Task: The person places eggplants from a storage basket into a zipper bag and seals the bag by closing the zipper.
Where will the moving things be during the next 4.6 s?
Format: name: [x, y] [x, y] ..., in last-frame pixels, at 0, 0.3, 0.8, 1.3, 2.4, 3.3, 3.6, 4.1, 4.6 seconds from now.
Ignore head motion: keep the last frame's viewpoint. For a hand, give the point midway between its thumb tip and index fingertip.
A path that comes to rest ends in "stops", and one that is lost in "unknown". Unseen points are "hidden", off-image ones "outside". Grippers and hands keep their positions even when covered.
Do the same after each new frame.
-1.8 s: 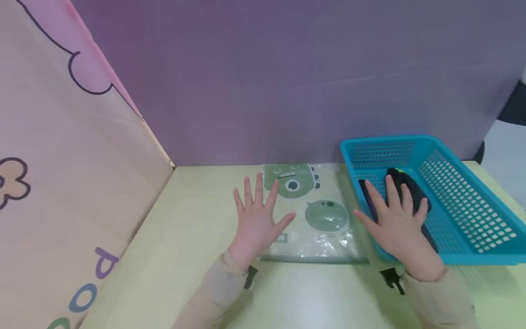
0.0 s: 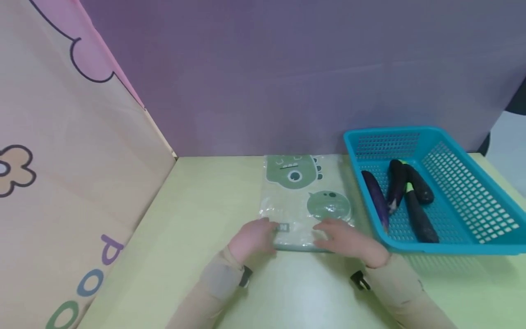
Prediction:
left hand: [278, 241] [276, 244] [272, 248] [271, 244] [273, 238] [275, 238] [277, 230] [278, 212] [281, 207]
right hand: [314, 235] [317, 235] [319, 239] [321, 242] [323, 234] [325, 225] [326, 221] [328, 213] [329, 208]

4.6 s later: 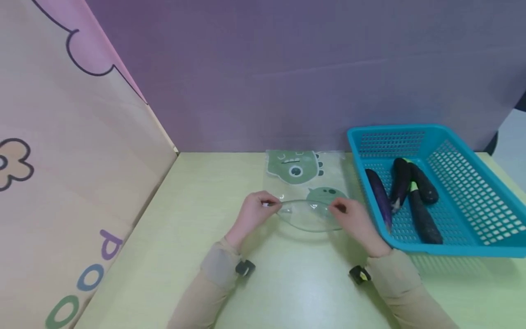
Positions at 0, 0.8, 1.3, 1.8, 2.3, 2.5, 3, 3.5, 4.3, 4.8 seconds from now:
right hand: [331, 207] [328, 201] [327, 202] [324, 201] [322, 200] [321, 199] [323, 197] [337, 190] [374, 181] [388, 166]

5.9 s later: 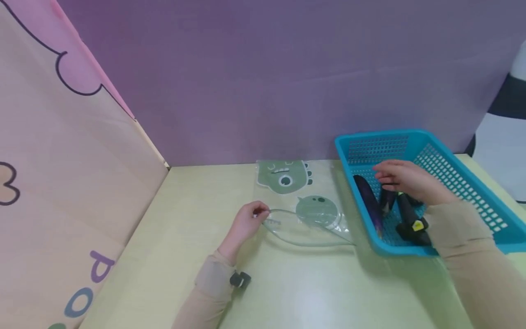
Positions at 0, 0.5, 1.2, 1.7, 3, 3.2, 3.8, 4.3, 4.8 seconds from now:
right hand: [374, 167] [376, 171] [368, 179] [366, 182] [368, 194] [368, 196] [368, 195] [367, 184] [366, 183]

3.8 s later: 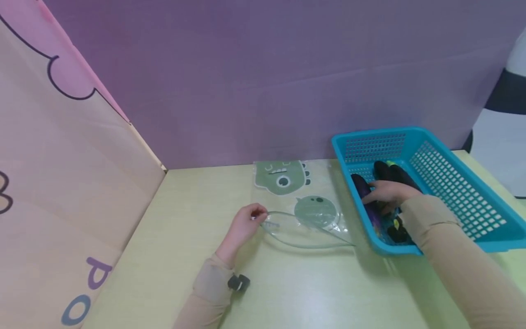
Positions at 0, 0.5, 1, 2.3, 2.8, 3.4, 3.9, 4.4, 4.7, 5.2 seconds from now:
purple eggplant with yellow-green stem: [367, 201] [366, 195] [366, 195] [365, 192] [366, 185] [365, 179] [365, 173] stops
right hand: [366, 194] [365, 183] [364, 182] [365, 180] [368, 173] [371, 167] [368, 165] [367, 167] [367, 168] [373, 160]

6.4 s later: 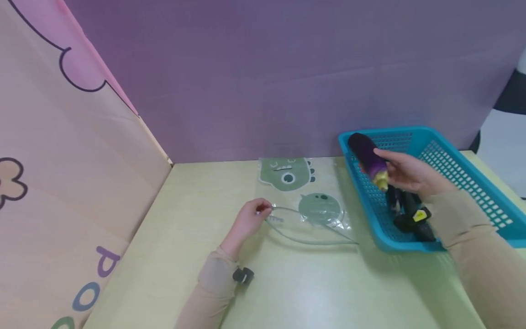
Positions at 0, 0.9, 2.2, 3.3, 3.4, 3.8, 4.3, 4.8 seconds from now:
purple eggplant with yellow-green stem: [368, 159] [352, 168] [323, 188] [305, 213] [304, 215] [305, 226] [306, 232] [304, 237]
right hand: [375, 153] [355, 160] [325, 177] [307, 200] [306, 203] [306, 212] [306, 217] [304, 221]

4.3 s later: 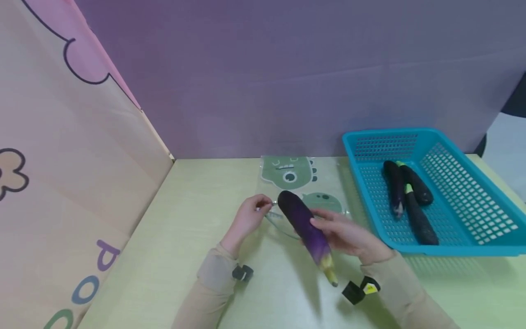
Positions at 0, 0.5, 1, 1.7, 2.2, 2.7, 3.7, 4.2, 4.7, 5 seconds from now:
purple eggplant with yellow-green stem: [307, 231] [305, 236] [303, 238] [298, 236] [297, 231] [294, 221] [288, 210] [284, 204] [282, 200] [282, 198]
left hand: [273, 205] [273, 204] [273, 203] [277, 205] [280, 209] [282, 211] [284, 214] [285, 215] stops
right hand: [308, 216] [306, 220] [303, 226] [298, 230] [298, 223] [295, 215] [289, 205] [288, 203] [285, 194] [284, 193]

